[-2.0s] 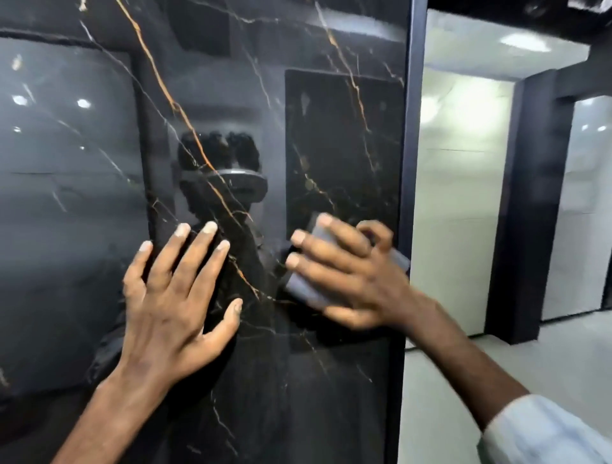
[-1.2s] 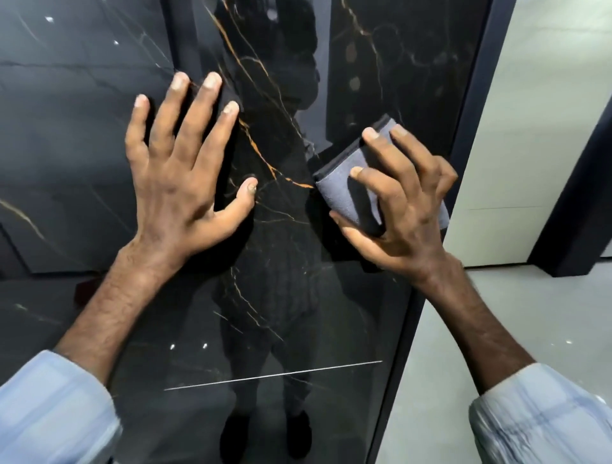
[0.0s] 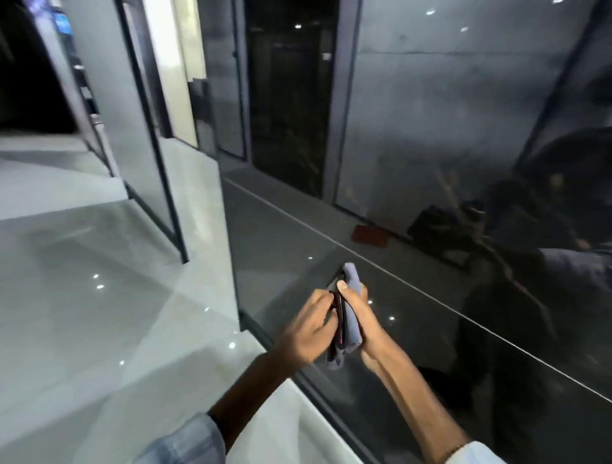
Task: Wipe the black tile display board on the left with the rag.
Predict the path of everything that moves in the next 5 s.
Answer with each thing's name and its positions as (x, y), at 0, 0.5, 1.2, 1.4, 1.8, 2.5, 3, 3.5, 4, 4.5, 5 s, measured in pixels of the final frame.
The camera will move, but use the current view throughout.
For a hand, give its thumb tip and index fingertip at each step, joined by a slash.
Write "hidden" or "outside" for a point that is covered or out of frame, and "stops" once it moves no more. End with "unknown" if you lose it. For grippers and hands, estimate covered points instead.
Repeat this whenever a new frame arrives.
folded grey rag with black trim: (346, 314) (240, 270) (224, 224) (218, 223) (230, 227) (225, 189) (222, 188) (225, 200) (224, 201) (230, 194) (233, 222)
left hand: (333, 305)/(337, 305) (211, 258)/(213, 242) (184, 189)/(188, 177) (190, 178)/(196, 167) (212, 177)/(220, 163) (219, 183)/(223, 172) (219, 186)/(221, 173) (219, 185)/(218, 170) (218, 183)/(218, 171) (189, 174)/(194, 166) (226, 176)/(231, 179)
right hand: (336, 269)/(330, 289) (247, 242)/(235, 241) (234, 213)/(233, 208) (231, 214)/(229, 210) (242, 221)/(247, 220) (225, 180)/(233, 193) (223, 181)/(229, 189) (223, 194)/(229, 207) (224, 195)/(229, 206) (228, 185)/(234, 201) (237, 216)/(240, 231)

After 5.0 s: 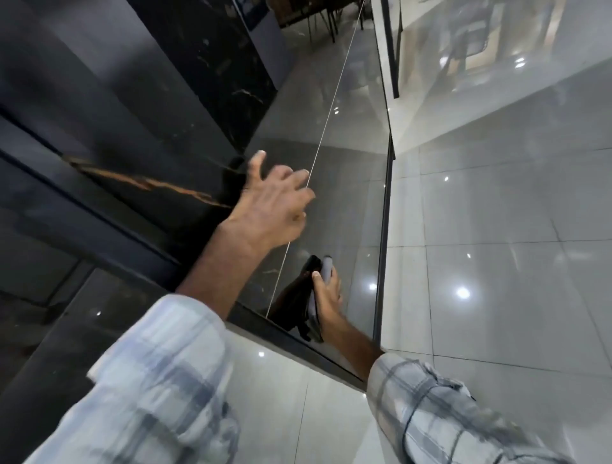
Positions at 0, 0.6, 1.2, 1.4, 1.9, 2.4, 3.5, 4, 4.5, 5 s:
folded grey rag with black trim: (319, 295) (326, 222) (327, 183) (331, 231) (329, 195) (334, 187) (344, 141) (347, 128) (348, 89) (354, 77)
left hand: (299, 207)/(308, 187) (289, 200)/(287, 186) (311, 190)/(308, 178) (323, 169)/(317, 156) (315, 135)/(310, 136) (320, 136)/(315, 136) (326, 99)/(323, 96) (340, 61)/(338, 50) (337, 62)/(334, 64) (356, 46)/(354, 44)
right hand: (315, 274)/(332, 267) (322, 208)/(337, 205) (318, 182)/(332, 173) (321, 222)/(335, 216) (322, 189)/(330, 176) (323, 182)/(332, 169) (337, 131)/(344, 127) (339, 118)/(348, 118) (341, 89)/(349, 84) (348, 71)/(356, 73)

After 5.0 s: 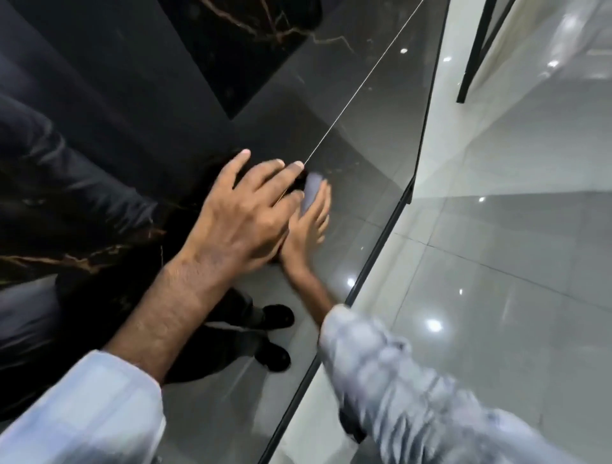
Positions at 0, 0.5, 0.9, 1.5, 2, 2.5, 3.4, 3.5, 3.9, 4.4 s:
folded grey rag with black trim: (309, 203) (329, 154) (348, 185) (380, 130) (384, 127) (371, 149) (418, 34) (398, 76) (432, 17) (439, 33)
left hand: (285, 206)/(292, 188) (277, 201)/(276, 179) (308, 175)/(319, 140) (345, 86)/(358, 53) (343, 86)/(351, 56) (385, 50)/(398, 20) outside outside outside outside
right hand: (294, 196)/(322, 185) (319, 147)/(345, 141) (352, 158)/(368, 162) (379, 109)/(394, 114) (388, 105)/(400, 114) (377, 122)/(388, 129) (413, 26)/(429, 25) (398, 64)/(411, 61) outside/(444, 1) (447, 7)/(454, 22)

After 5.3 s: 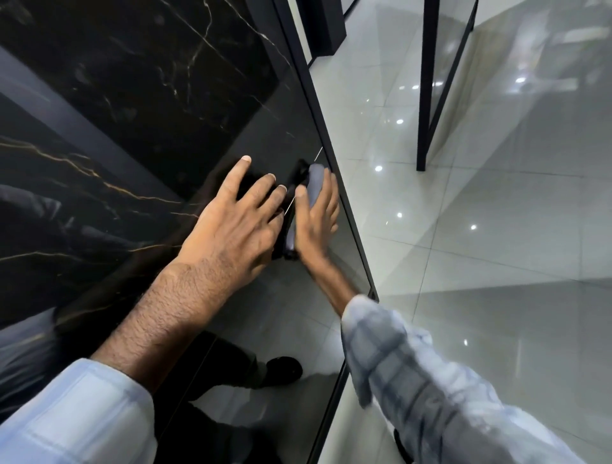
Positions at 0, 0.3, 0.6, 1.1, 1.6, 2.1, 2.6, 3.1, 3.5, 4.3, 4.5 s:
folded grey rag with black trim: (307, 206) (297, 230) (323, 180) (324, 192) (299, 245) (305, 247) (343, 260) (317, 270) (319, 229) (340, 213) (324, 272)
left hand: (277, 246)/(287, 199) (276, 238)/(291, 197) (274, 241)/(288, 202) (288, 246)/(284, 207) (278, 360)/(265, 318) (312, 343)/(289, 314) (309, 314)/(294, 301) (306, 315)/(295, 303) (304, 314)/(293, 302) (283, 328)/(259, 321) (298, 333)/(277, 324)
right hand: (304, 179)/(328, 163) (285, 216)/(311, 195) (314, 169)/(338, 161) (315, 181)/(337, 172) (289, 232)/(315, 214) (290, 253)/(302, 212) (331, 260)/(340, 235) (305, 287)/(303, 266) (300, 243)/(303, 205) (324, 223)/(331, 187) (309, 287)/(309, 264)

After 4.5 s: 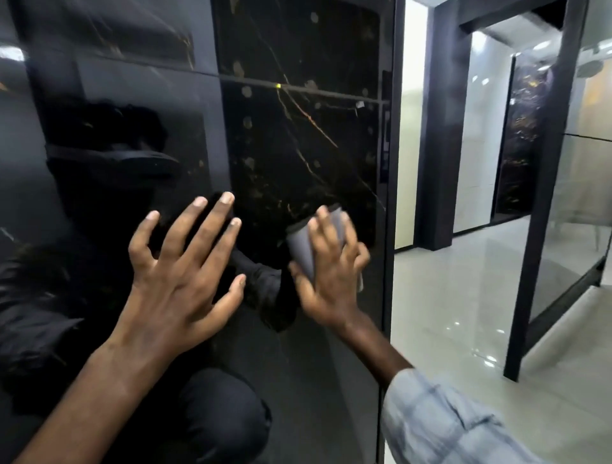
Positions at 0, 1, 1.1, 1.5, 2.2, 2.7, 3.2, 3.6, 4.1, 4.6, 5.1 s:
folded grey rag with black trim: (322, 254) (328, 339) (340, 346) (354, 461) (351, 461) (314, 369) outside (308, 390) (315, 416) (300, 462) (233, 374)
left hand: (233, 271)/(222, 219) (239, 401)/(227, 348) (234, 416)/(225, 361) outside/(214, 414) (223, 462)/(217, 415) outside/(218, 414) outside/(118, 430) outside/(119, 432) outside/(118, 429) outside/(119, 430) (48, 460)/(20, 396)
right hand: (291, 264)/(310, 219) (301, 341)/(332, 309) (321, 351)/(350, 323) (369, 432)/(383, 443) (362, 442)/(378, 452) (304, 361)/(338, 342) (342, 457)/outside (308, 377)/(342, 370) (306, 416)/(338, 397) (317, 444)/(334, 459) (207, 375)/(237, 330)

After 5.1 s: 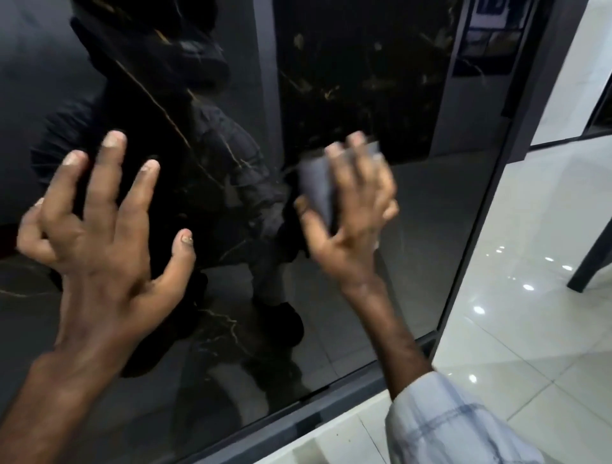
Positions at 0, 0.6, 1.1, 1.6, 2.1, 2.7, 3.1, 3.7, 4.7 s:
folded grey rag with black trim: (339, 196) (275, 145) (340, 45) outside outside outside (393, 81) (265, 101) (356, 136)
left hand: (182, 233)/(146, 166) (184, 230)/(142, 168) (118, 172)/(49, 67) (85, 107)/outside (84, 101)/outside (85, 98)/outside (93, 101)/outside (90, 98)/outside (68, 243)/outside
right hand: (311, 196)/(347, 148) (257, 163)/(253, 102) (292, 34)/outside outside outside outside (352, 62)/(410, 1) (225, 126)/(224, 37) (340, 113)/(388, 95)

